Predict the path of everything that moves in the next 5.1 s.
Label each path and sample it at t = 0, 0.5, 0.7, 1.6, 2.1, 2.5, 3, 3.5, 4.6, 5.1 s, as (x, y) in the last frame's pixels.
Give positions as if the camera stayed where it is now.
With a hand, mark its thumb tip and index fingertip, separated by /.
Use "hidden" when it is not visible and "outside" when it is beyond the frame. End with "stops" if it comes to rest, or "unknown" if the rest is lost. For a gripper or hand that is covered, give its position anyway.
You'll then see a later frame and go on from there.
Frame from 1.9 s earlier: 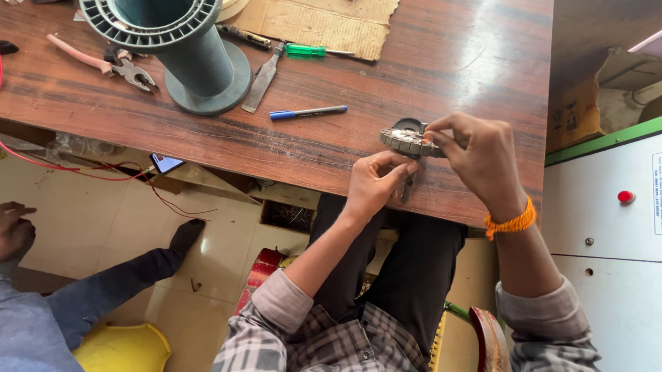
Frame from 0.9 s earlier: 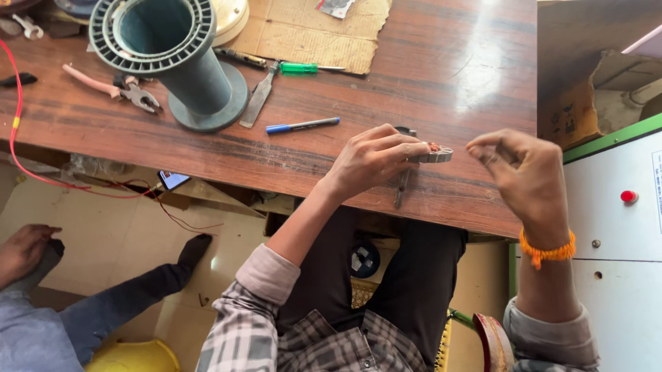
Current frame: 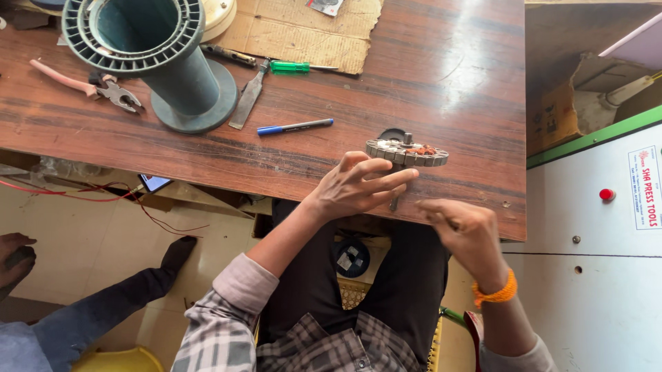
thin copper wire: hidden hidden (411, 134) hidden hidden hidden hidden hidden hidden (441, 163)
left hand: (393, 194)/(402, 186) (400, 183)/(398, 179) (403, 171)/(402, 172) (404, 168)/(420, 142) (394, 185)/(410, 179) (394, 184)/(399, 179) (401, 177)/(400, 178) (402, 165)/(397, 159) (409, 167)/(425, 144) (408, 166)/(428, 142)
right hand: (427, 208)/(419, 200) (412, 146)/(417, 141) (418, 128)/(421, 124) (426, 183)/(429, 176) (410, 194)/(412, 188) (424, 199)/(427, 193) (411, 140)/(415, 135) (438, 113)/(442, 109) (434, 186)/(438, 178) (449, 167)/(448, 157)

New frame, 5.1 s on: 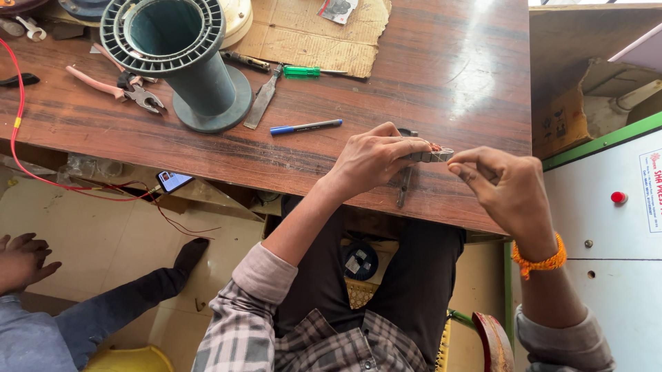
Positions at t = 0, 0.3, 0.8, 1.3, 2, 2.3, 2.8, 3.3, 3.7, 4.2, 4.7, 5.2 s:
round metal stator with copper windings and shaft: (418, 154) (418, 154) (420, 151) (413, 152) (413, 152) (413, 152) (413, 152) (405, 154) (415, 153) (421, 154) (420, 154) (413, 153)
thin copper wire: (447, 161) hidden hidden hidden hidden hidden (428, 195) (414, 155) (429, 153) (447, 151) hidden hidden
left hand: (414, 165)/(434, 142) (415, 165)/(433, 141) (418, 162)/(437, 143) (465, 341)/(475, 326) (440, 282)/(431, 277) (421, 212)/(440, 201) (412, 194)/(416, 186) (408, 181)/(409, 178) (411, 172)/(409, 171) (412, 167)/(423, 146) (409, 171)/(423, 143) (399, 192)/(415, 180)
right hand: (454, 165)/(453, 156) (443, 186)/(438, 176) (427, 190)/(420, 182) (434, 186)/(425, 175) (434, 197)/(422, 182) (426, 207)/(423, 193) (439, 201)/(443, 193) (423, 154)/(421, 146) (434, 124)/(436, 120) (455, 150)/(457, 145) (424, 186)/(423, 181) (437, 204)/(433, 193)

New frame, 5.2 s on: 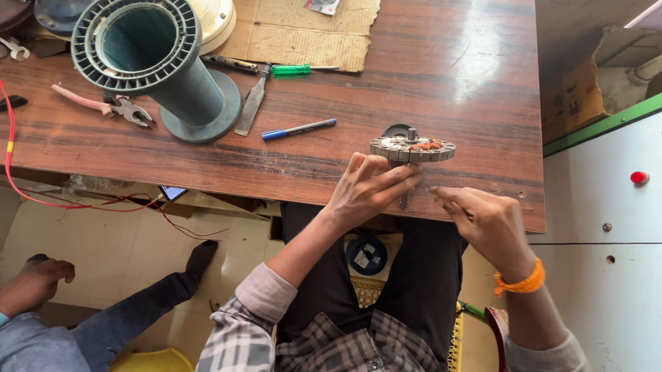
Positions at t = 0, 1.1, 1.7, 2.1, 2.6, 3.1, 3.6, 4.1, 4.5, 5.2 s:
round metal stator with copper windings and shaft: (413, 149) (413, 148) (418, 149) (419, 150) (415, 148) (412, 148) (409, 148) (426, 152) (419, 151) (417, 148)
thin copper wire: hidden (417, 125) (450, 143) (441, 152) (430, 163) (419, 175) (427, 168) (436, 162) (443, 156) hidden
left hand: (401, 189)/(416, 176) (411, 160)/(409, 162) (413, 164)/(421, 140) (414, 165)/(421, 141) (403, 185)/(420, 178) (408, 179)/(406, 173) (413, 170)/(411, 174) (423, 166)/(421, 144) (416, 168)/(423, 143) (410, 184)/(418, 177)
right hand: (441, 201)/(436, 189) (423, 118)/(423, 113) (459, 139)/(460, 133) (432, 176)/(433, 170) (424, 196)/(422, 193) (430, 178)/(433, 172) (420, 139)/(423, 135) (444, 115)/(453, 113) (450, 157)/(453, 150) (422, 194)/(420, 188)

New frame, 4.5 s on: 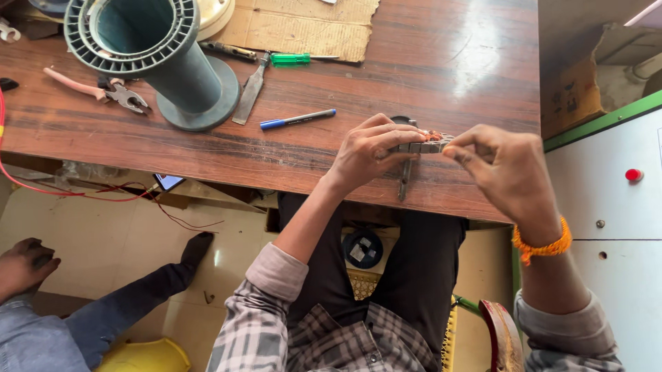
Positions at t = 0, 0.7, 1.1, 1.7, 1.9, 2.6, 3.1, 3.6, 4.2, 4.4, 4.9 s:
round metal stator with copper windings and shaft: (418, 143) (416, 140) (413, 139) (405, 139) (408, 139) (426, 144) (419, 143) (420, 144) (420, 140) (413, 139) (403, 139)
thin copper wire: (442, 149) hidden hidden hidden (411, 126) (425, 143) (435, 157) hidden hidden hidden hidden
left hand: (415, 160)/(422, 136) (408, 177)/(416, 170) (402, 175)/(405, 170) (416, 169)/(416, 167) (414, 166)/(413, 167) (421, 161)/(427, 135) (413, 161)/(422, 134) (414, 158)/(425, 134) (389, 173)/(411, 164) (394, 174)/(407, 166) (408, 166)/(401, 164)
right hand: (449, 149)/(452, 143) (420, 187)/(418, 181) (445, 188)/(450, 181) (418, 129)/(417, 123) (419, 124)/(417, 117) (457, 104)/(463, 98) (445, 160)/(446, 150) (429, 178)/(429, 180) (412, 204)/(410, 198) (443, 194)/(442, 186) (420, 132)/(425, 127)

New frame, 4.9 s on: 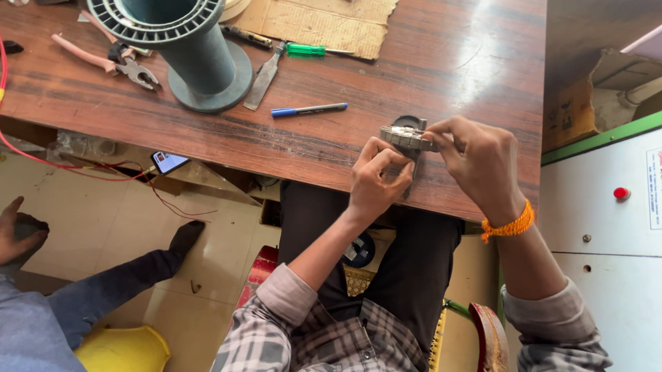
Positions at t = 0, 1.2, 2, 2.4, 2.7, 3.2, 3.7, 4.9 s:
round metal stator with copper windings and shaft: (411, 138) (426, 143) (426, 143) (427, 143) (426, 143) (419, 141) (425, 141) (427, 145)
thin copper wire: hidden (441, 160) hidden hidden hidden (432, 144) hidden hidden
left hand: (413, 165)/(406, 163) (416, 159)/(431, 133) (418, 157)/(432, 133) (402, 171)/(423, 161) (397, 174)/(405, 167) (410, 161)/(399, 157) (416, 153)/(407, 154) (417, 156)/(436, 134)
right hand: (429, 132)/(434, 127) (449, 164)/(453, 157) (413, 174)/(409, 165) (407, 185)/(405, 178) (422, 195)/(419, 180) (435, 147)/(441, 141) (436, 104)/(437, 99) (439, 175)/(437, 176)

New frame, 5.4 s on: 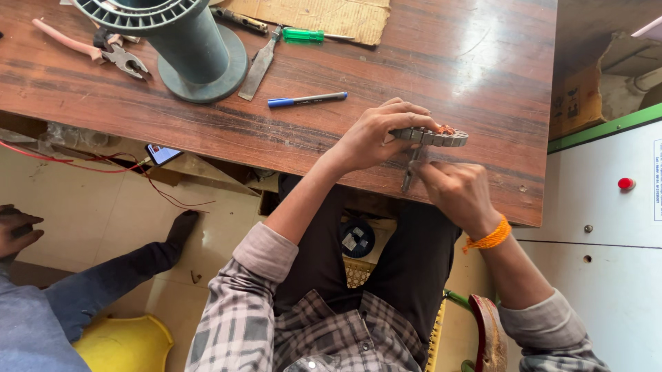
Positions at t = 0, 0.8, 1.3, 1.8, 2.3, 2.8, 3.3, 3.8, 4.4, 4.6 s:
round metal stator with copper windings and shaft: (429, 135) (424, 132) (411, 129) (423, 130) (428, 136) (431, 138) (430, 136) (433, 136) (416, 129) (420, 129)
left hand: (416, 145)/(438, 124) (404, 173)/(411, 163) (414, 159)/(406, 160) (421, 142)/(413, 140) (425, 148)/(440, 124) (423, 147)/(440, 126) (423, 149)/(439, 120) (405, 164)/(418, 158) (416, 151)/(402, 155) (419, 150)/(406, 153)
right hand: (420, 168)/(417, 168) (427, 194)/(418, 182) (427, 130)/(433, 124) (449, 95)/(452, 90) (474, 136)/(476, 130) (434, 172)/(438, 172) (411, 167)/(407, 158) (413, 193)/(412, 184) (435, 125)/(441, 121) (436, 111)/(436, 106)

